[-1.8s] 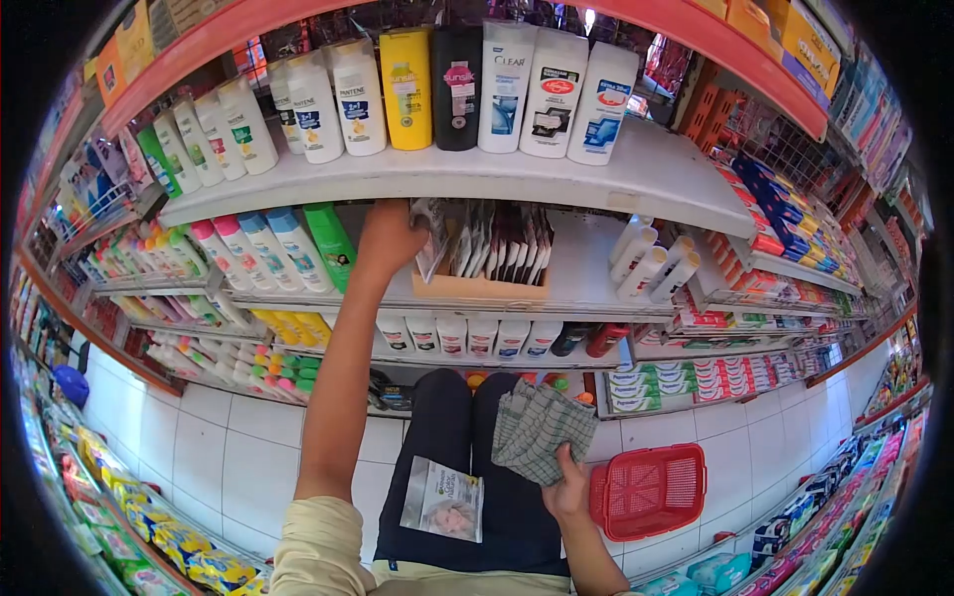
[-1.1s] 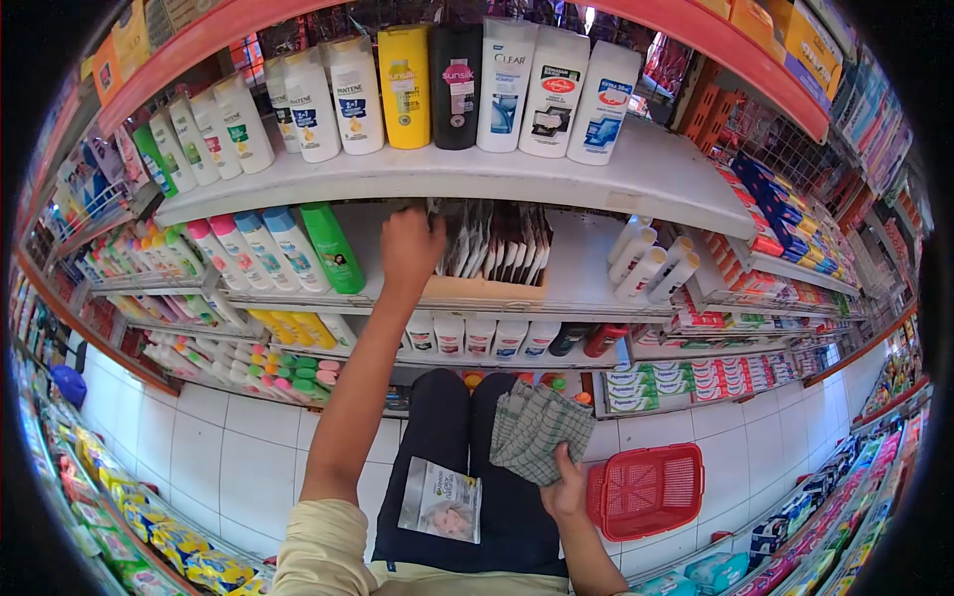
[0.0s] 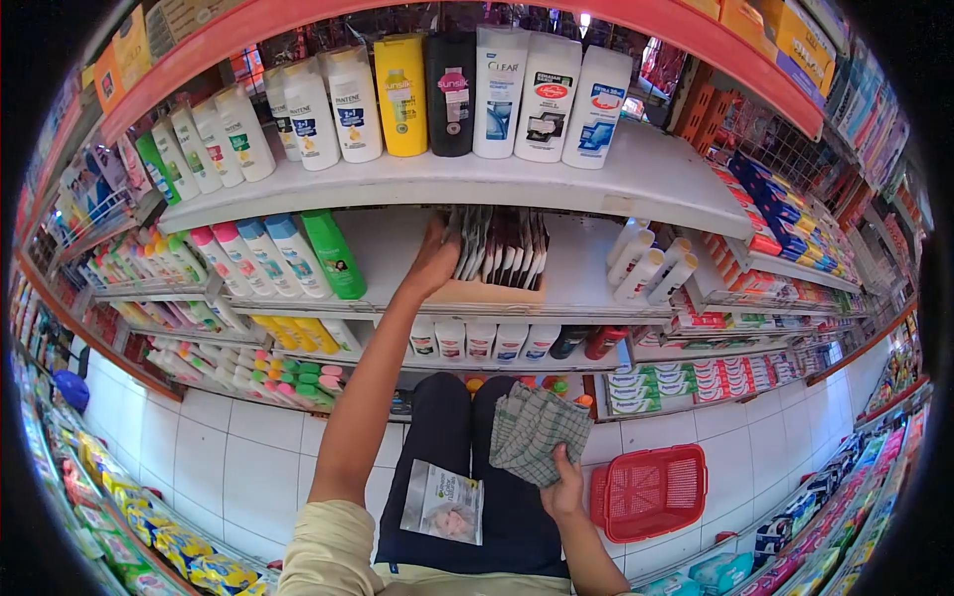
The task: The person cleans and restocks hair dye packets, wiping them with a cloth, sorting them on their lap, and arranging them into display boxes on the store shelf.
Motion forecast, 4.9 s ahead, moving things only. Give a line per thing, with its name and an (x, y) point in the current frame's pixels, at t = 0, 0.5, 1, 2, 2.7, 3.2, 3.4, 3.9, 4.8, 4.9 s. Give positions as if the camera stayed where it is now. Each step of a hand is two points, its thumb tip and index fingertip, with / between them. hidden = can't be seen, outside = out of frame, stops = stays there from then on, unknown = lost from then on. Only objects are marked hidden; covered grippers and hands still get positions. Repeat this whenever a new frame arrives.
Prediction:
green checked cloth: (537, 432) (528, 433) (521, 433) (518, 413) (488, 425) (462, 460) (472, 451) (546, 406) (465, 472) (485, 437)
silver hair dye packet: (443, 502) (443, 502) (443, 502) (450, 500) (460, 479) (423, 429) (423, 436) (451, 441) (442, 451) (458, 475)
left hand: (456, 231)/(448, 213) (422, 205)/(436, 205) (452, 218)/(450, 212) (457, 522)/(433, 493) (437, 486)/(455, 467) (387, 448)/(420, 426) (379, 452)/(410, 425) (384, 443)/(419, 424) (440, 488)/(448, 451) (462, 491)/(454, 440)
right hand: (560, 445)/(553, 427) (550, 446)/(548, 425) (541, 444)/(538, 423) (536, 427)/(539, 405) (476, 478)/(479, 441) (459, 496)/(462, 461) (467, 485)/(469, 449) (546, 429)/(544, 423) (461, 507)/(453, 485) (476, 471)/(467, 458)

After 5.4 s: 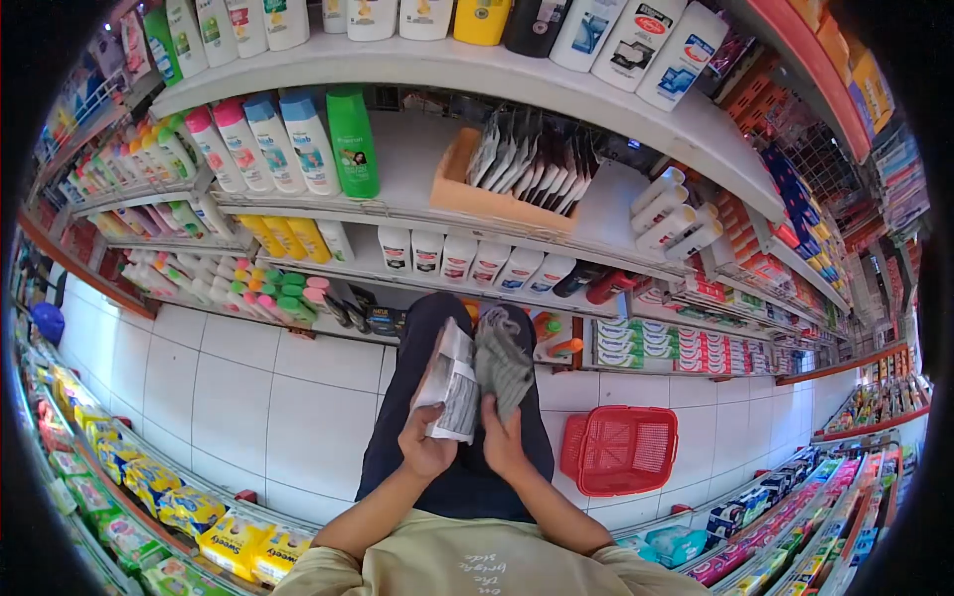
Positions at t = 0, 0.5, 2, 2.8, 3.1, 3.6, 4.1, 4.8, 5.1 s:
green checked cloth: (504, 365) (520, 375) (544, 364) (537, 363) stops
silver hair dye packet: (450, 384) (464, 370) (443, 142) (457, 144) (462, 147) (469, 146) (486, 146) (486, 135) (484, 136)
left hand: (416, 401)/(437, 394) (406, 393)/(438, 349) (423, 123)/(430, 88) (436, 122)/(449, 91) (450, 112)/(458, 81) (478, 109)/(476, 80) (483, 181)/(488, 124) (485, 127)/(473, 136) (481, 117)/(468, 135)
right hand: (483, 399)/(477, 385) (500, 390)/(494, 373) (552, 381)/(556, 365) (540, 380)/(550, 365) stops

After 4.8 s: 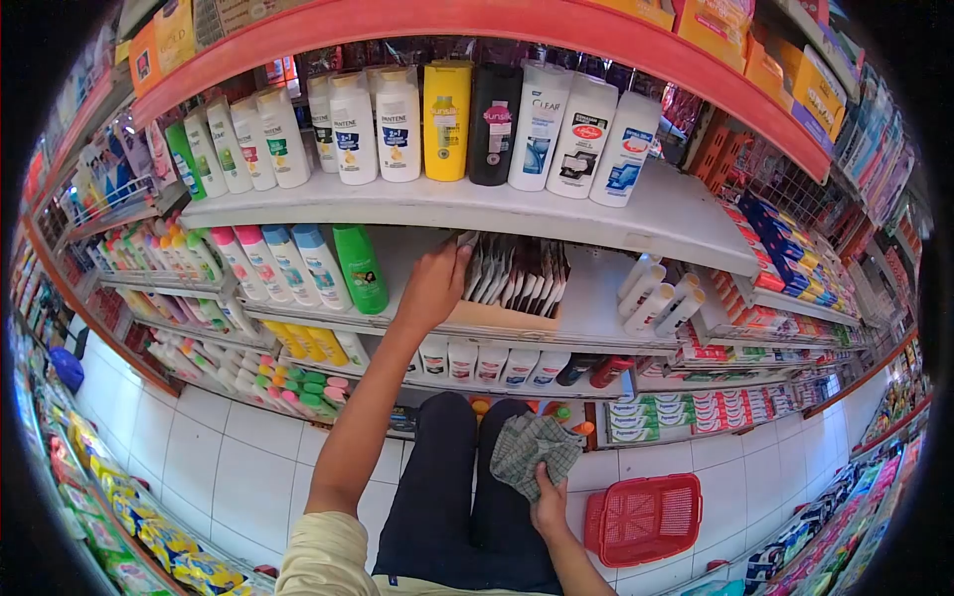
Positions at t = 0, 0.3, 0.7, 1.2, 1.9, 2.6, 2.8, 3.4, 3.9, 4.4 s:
left hand: (464, 250)/(456, 257) (460, 241)/(452, 257) (455, 235)/(449, 246) (439, 235)/(444, 249) (443, 233)/(443, 246) (440, 235)/(437, 235) (446, 238)/(439, 228) (465, 264)/(456, 244) (471, 250)/(455, 224) (464, 226)/(460, 223)

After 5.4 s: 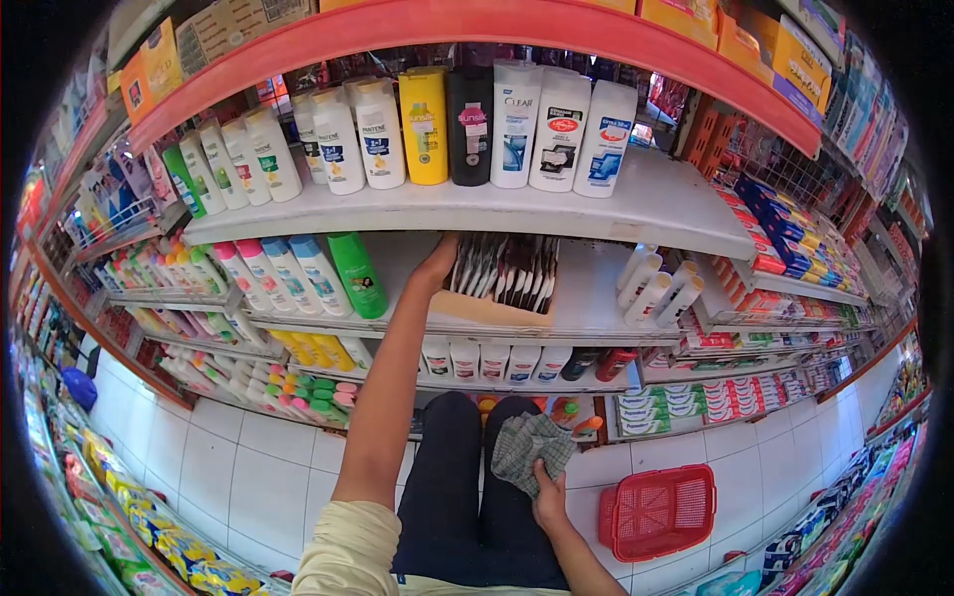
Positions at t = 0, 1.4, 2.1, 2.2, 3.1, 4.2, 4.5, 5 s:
green checked cloth: (531, 450) (518, 453) (507, 466) stops
left hand: (453, 226)/(465, 233) (479, 216)/(468, 211) (443, 233)/(452, 235) (445, 254)/(433, 243) (465, 282)/(429, 257) (475, 298)/(428, 239) (466, 289)/(419, 233) (457, 328)/(406, 266)
right hand: (535, 464)/(544, 450) (525, 463)/(523, 455) (506, 502)/(500, 462) (506, 508)/(507, 461) (532, 314)/(554, 268) (539, 306)/(571, 241) (540, 304)/(575, 229) (537, 352)/(567, 273)

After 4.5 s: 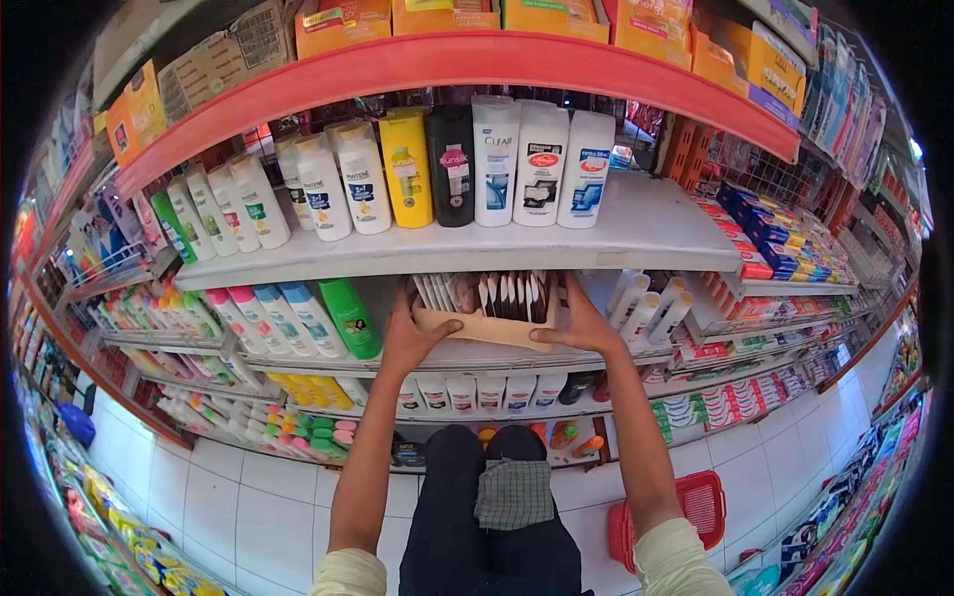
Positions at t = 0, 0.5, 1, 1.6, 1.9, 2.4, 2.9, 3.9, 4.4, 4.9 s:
beige plastic tray of packets: (484, 313) (484, 346) (487, 390) (535, 435) (672, 413) hidden hidden hidden hidden hidden
left hand: (459, 325)/(408, 273) (452, 365)/(398, 307) (443, 413)/(388, 352) (453, 447)/(402, 367) (547, 393)/(457, 230) unknown
right hand: (532, 336)/(561, 258) (532, 383)/(557, 303) (553, 455)/(569, 364) (627, 499)/(660, 458) (750, 475)/(812, 436) unknown

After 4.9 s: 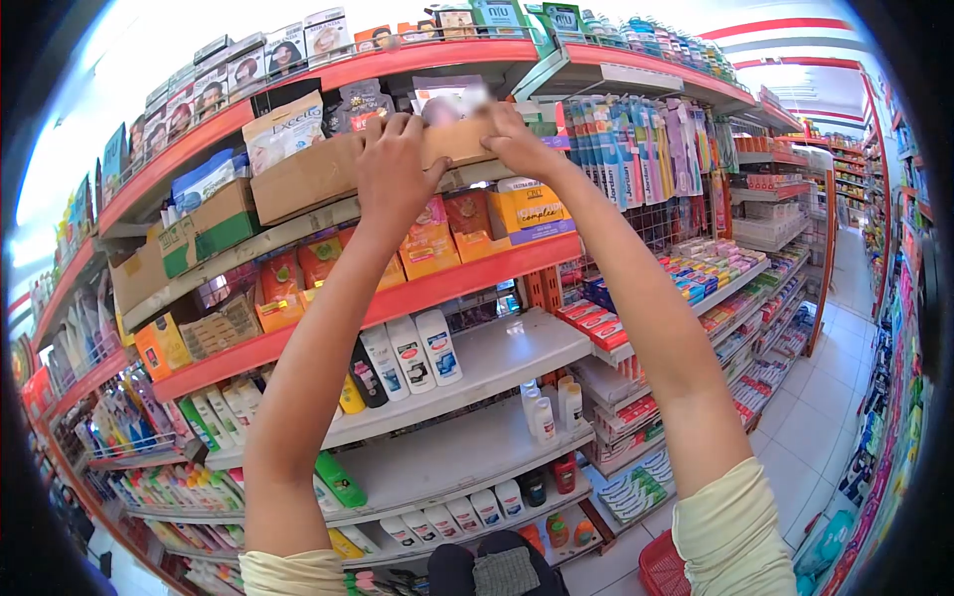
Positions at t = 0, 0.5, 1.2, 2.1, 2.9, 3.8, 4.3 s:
beige plastic tray of packets: (456, 136) (450, 143) (439, 146) (352, 180) stops
brown cardboard box of packets: (313, 173) (313, 173) (313, 173) (285, 183) (236, 193) (187, 224) (125, 270)
left hand: (443, 158)/(422, 126) (441, 167)/(428, 130) (483, 258)/(474, 199) (388, 495)/(393, 464) (225, 258)/(269, 272) (164, 217)/(253, 179) (108, 256)/(214, 194)
right hand: (480, 140)/(479, 117) (476, 146)/(471, 124) (475, 150)/(470, 122) (345, 189)/(317, 141) (339, 193)/(297, 120) (352, 182)/(278, 88) (366, 170)/(263, 51)

